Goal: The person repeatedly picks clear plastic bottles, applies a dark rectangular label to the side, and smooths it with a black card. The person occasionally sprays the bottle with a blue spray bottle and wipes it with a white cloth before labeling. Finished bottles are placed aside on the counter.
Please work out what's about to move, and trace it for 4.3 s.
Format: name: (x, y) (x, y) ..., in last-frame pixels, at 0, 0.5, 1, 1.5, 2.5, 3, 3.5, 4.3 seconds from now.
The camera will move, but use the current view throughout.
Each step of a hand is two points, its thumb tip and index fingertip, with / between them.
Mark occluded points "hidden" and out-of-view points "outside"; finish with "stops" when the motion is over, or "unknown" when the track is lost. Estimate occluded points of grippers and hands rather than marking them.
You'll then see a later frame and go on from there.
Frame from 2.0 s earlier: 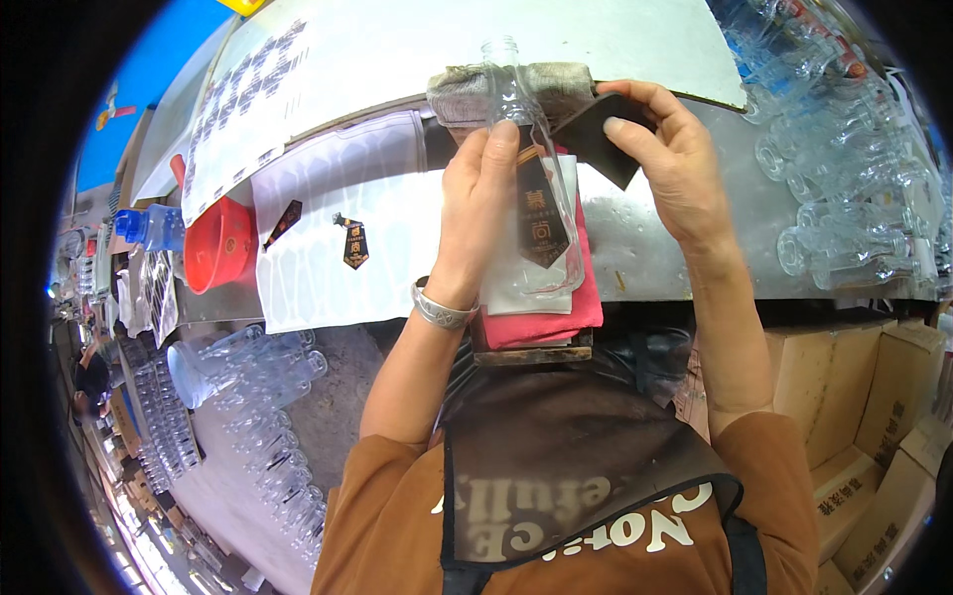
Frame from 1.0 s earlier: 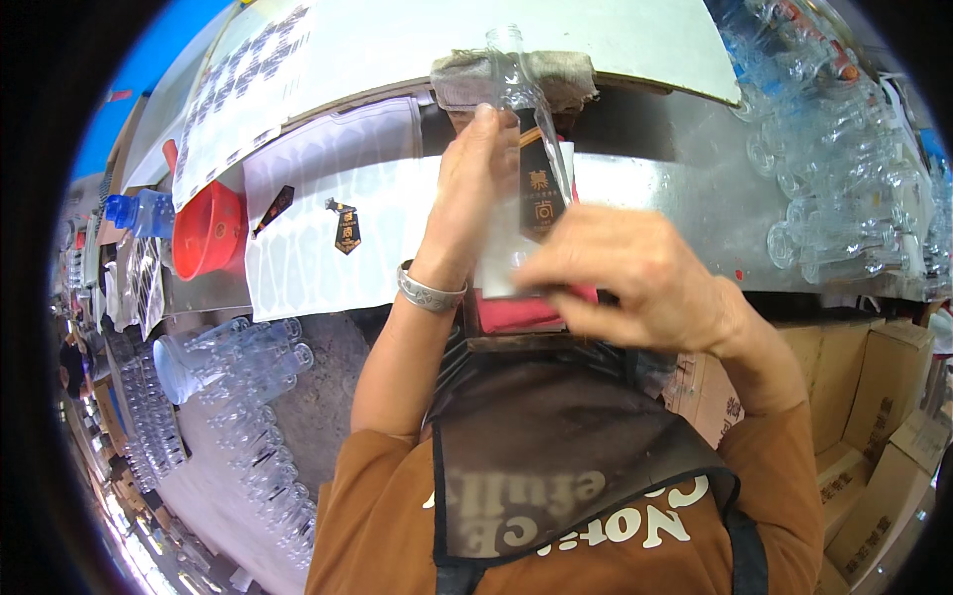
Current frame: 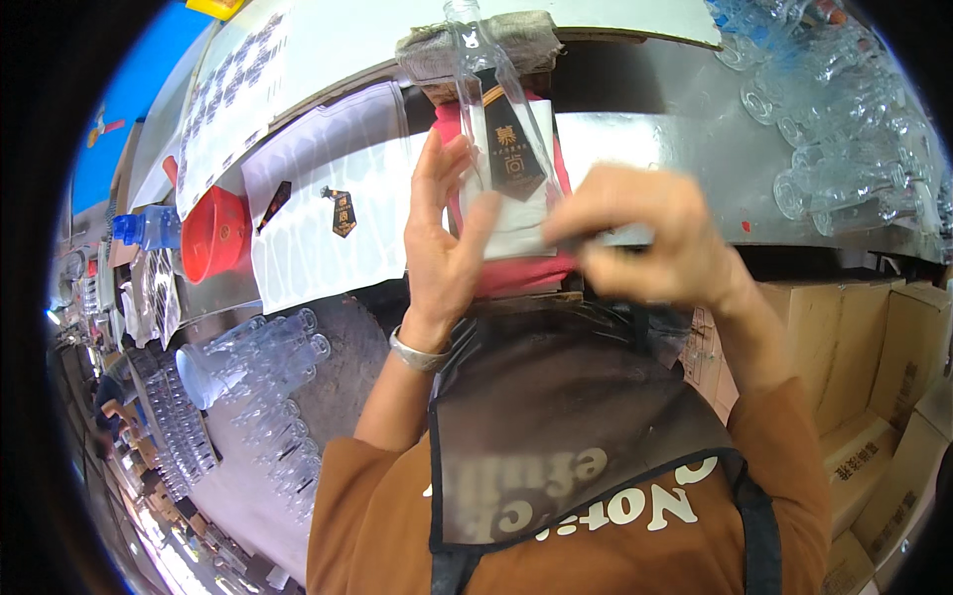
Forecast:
black smoothing card: (575, 242) (501, 151) (620, 207) (625, 252) hidden hidden (613, 236) (593, 148)
clear barcode label: hidden hidden hidden hidden (340, 95) (499, 142) (505, 137) (508, 137)
left hand: (495, 195)/(432, 135) (540, 225)/(422, 142) (550, 228)/(434, 132) (456, 189)/(387, 114) (346, 121)/(340, 90) (508, 178)/(500, 117) (484, 151)/(474, 94) (502, 161)/(484, 99)
right hand: (583, 242)/(551, 212) (500, 159)/(492, 135) (616, 126)/(575, 168) (595, 189)/(591, 158) (548, 230)/(553, 144) (544, 228)/(550, 144) (563, 154)/(561, 116) (610, 118)/(589, 114)

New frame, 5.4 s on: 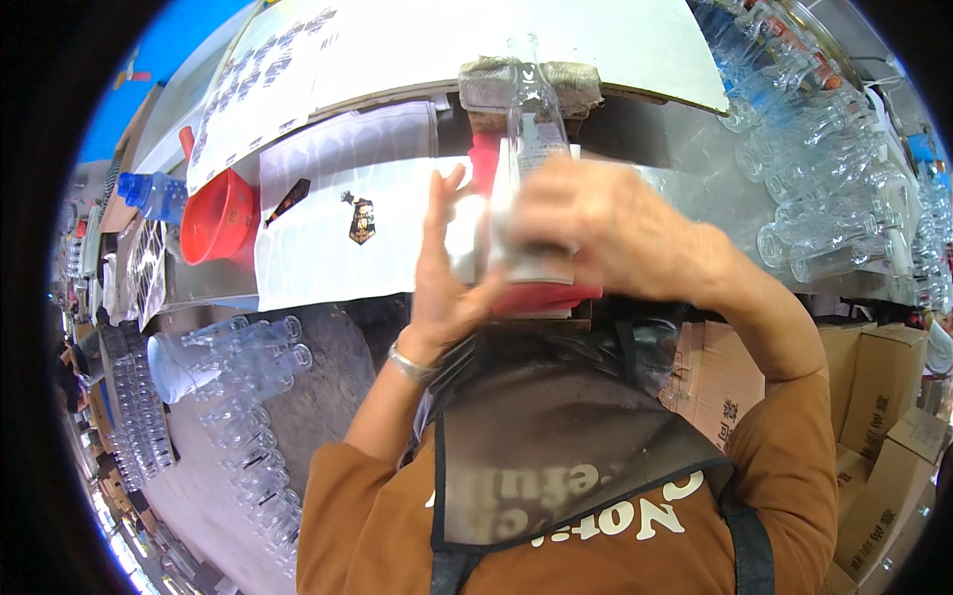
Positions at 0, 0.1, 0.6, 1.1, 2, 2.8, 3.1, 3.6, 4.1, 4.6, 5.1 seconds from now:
clear glass bottle: (536, 141) (536, 141) (520, 161) (312, 346) hidden hidden hidden hidden hidden hidden hidden
clear glass bottle: hidden hidden hidden hidden hidden (698, 190) (537, 144) (531, 159) stops
black smoothing card: (539, 248) (540, 121) (572, 268) (645, 123) (754, 254) (782, 220) (656, 189) (594, 281) (606, 293) (598, 287) hidden
black and gold tie-shaped label: (362, 220) (362, 220) (362, 220) (362, 220) (362, 220) (362, 220) (362, 220) (362, 220) (362, 220) (368, 268) (511, 157)
clear barcode label: (542, 146) (542, 146) (520, 176) hidden hidden hidden hidden hidden hidden hidden hidden
left hand: (506, 259)/(433, 169) (460, 221)/(407, 143) (530, 60)/(498, 29) (258, 287)/(247, 236) (252, 349)/(241, 349) (534, 227)/(518, 127) (553, 192)/(506, 127) (523, 198)/(497, 147) (438, 207)/(411, 174) (368, 304)/(367, 275) (515, 153)/(520, 135)
right hand: (534, 239)/(526, 231) (551, 254)/(545, 237) (586, 259)/(579, 232) (669, 118)/(659, 98) (756, 195)/(739, 185) (788, 124)/(770, 85) (637, 101)/(625, 76) (558, 204)/(541, 184) (572, 222)/(572, 187) (569, 261)/(580, 186) (568, 262)/(578, 185)

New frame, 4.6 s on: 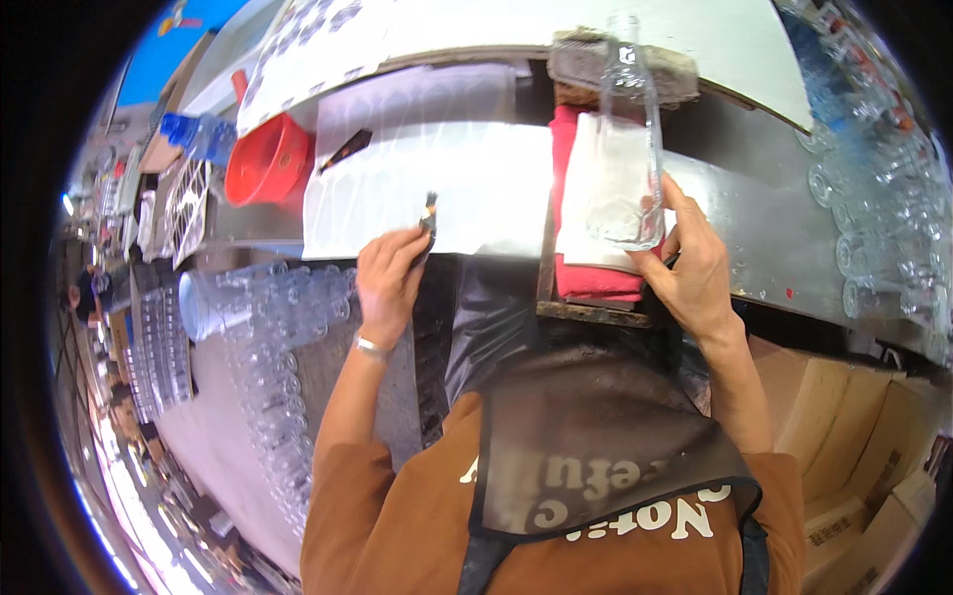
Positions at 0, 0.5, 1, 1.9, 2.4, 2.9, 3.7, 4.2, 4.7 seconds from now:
black smoothing card: (666, 283) hidden hidden (664, 270) (660, 270) (672, 277) (667, 273) (696, 233) (683, 214)
black and gold tie-shaped label: (427, 226) (605, 135) (621, 166) (622, 151) (618, 152) (613, 160) (621, 163) (633, 171) (634, 168)
left hand: (423, 263)/(427, 233) (609, 131)/(618, 115) (625, 178)/(615, 109) (627, 169)/(636, 83) (615, 163)/(627, 84) (591, 129)/(591, 109) (610, 151)/(592, 110) (614, 147)/(587, 85) (617, 147)/(625, 89)
right hand: (641, 251)/(663, 177) (640, 251)/(663, 176) (639, 243)/(653, 178) (643, 182)/(641, 149) (632, 184)/(641, 152) (653, 176)/(643, 150) (635, 186)/(644, 148) (680, 152)/(679, 111) (675, 143)/(645, 87)

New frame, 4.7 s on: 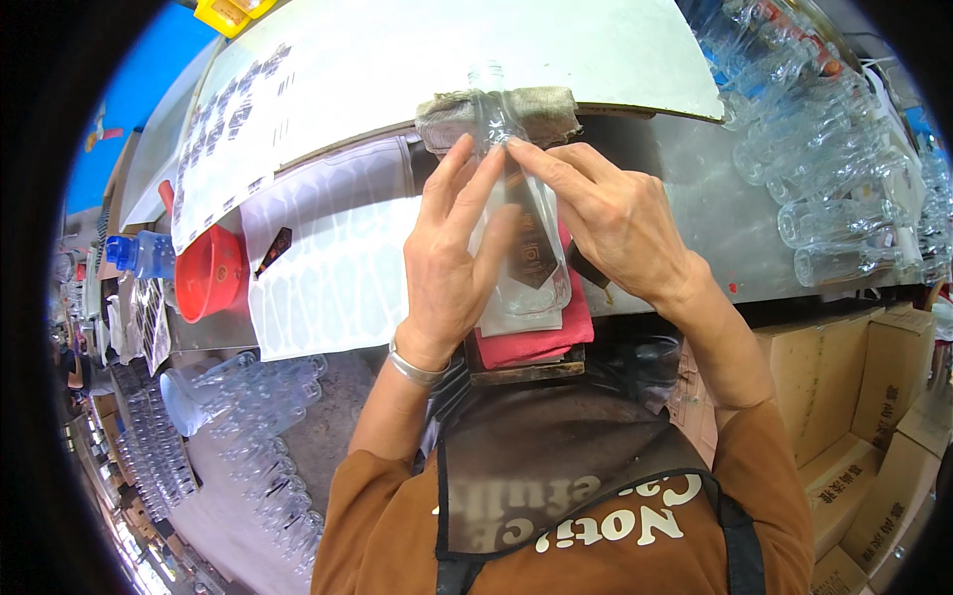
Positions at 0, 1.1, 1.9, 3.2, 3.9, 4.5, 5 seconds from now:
black smoothing card: (587, 265) (537, 89) (566, 225) (613, 185) (521, 168) (572, 204) (528, 134)
left hand: (507, 211)/(499, 150) (515, 213)/(458, 137) (466, 131)/(510, 164) (500, 121)/(505, 156) (528, 303)/(439, 217) (521, 303)/(439, 213) (518, 305)/(444, 216)
right hand: (567, 189)/(519, 142) (538, 97)/(511, 64) (586, 219)/(554, 202) (591, 119)/(567, 138) (518, 193)/(482, 172) (576, 262)/(556, 246) (538, 131)/(525, 94)

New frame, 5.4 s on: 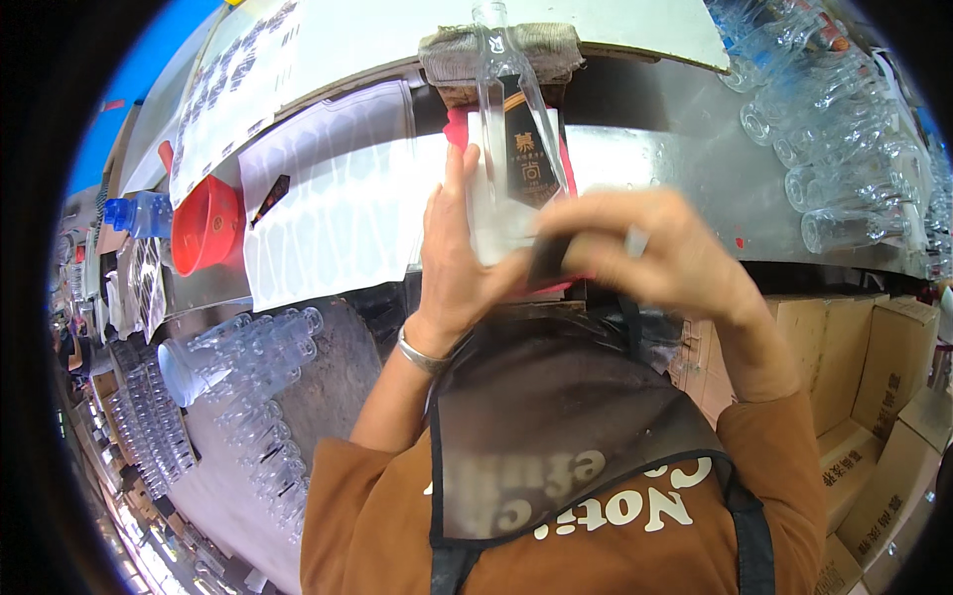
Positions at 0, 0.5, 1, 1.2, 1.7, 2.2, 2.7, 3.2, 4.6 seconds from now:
black smoothing card: (551, 257) (602, 252) (602, 251) (604, 250) (620, 154) (604, 151) (568, 85) (505, 32) (646, 265)
black and gold tie-shaped label: (527, 152) (522, 146) (523, 145) (522, 143) (525, 168) (524, 171) (522, 171) (529, 162) (521, 157)
left hand: (537, 245)/(458, 145) (515, 169)/(471, 116) (516, 171)/(473, 115) (515, 169)/(473, 118) (499, 93)/(475, 85) (499, 77)/(518, 100) (482, 61)/(524, 95) (451, 77)/(476, 76) (270, 75)/(230, 69)
right hand: (575, 232)/(558, 224) (538, 175)/(553, 155) (537, 176)/(554, 152) (538, 176)/(552, 153) (641, 109)/(613, 114) (617, 121)/(598, 106) (579, 73)/(569, 48) (520, 33)/(497, 13) (603, 178)/(609, 154)

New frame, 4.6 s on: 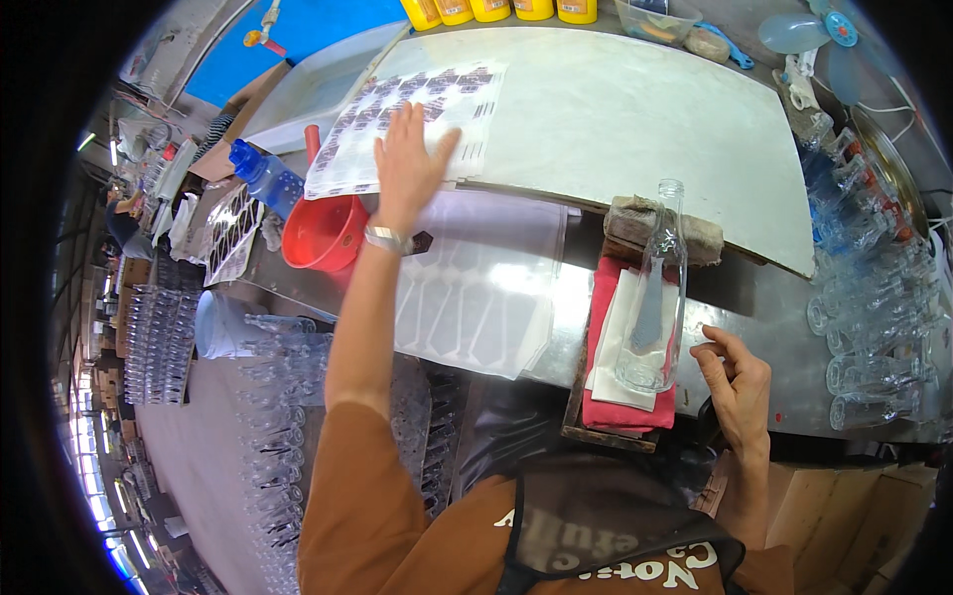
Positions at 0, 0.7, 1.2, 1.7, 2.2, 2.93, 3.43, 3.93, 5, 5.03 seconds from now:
black smoothing card: (710, 424) hidden hidden hidden hidden (711, 336) (720, 243) hidden (689, 248) (689, 248)
clear barcode label: hidden (453, 161) (444, 159) (680, 305) (663, 314) (666, 321) (667, 314) (664, 312) (657, 320) (665, 304)
left hand: (466, 138)/(428, 106) (469, 185)/(471, 175) (433, 181)/(434, 169) (650, 363)/(673, 321) (655, 333)/(665, 280) (660, 331)/(675, 281) (661, 331)/(653, 245) (648, 386)/(600, 274) (693, 199)/(675, 168) (697, 199)/(678, 168)
right hand: (703, 352)/(710, 332) (660, 386)/(684, 332) (657, 388)/(681, 335) (660, 387)/(684, 332) (659, 386)/(685, 331) (725, 326)/(721, 301) (724, 248)/(722, 217) (674, 241)/(673, 223) (634, 379)/(636, 368) (637, 384)/(639, 372)

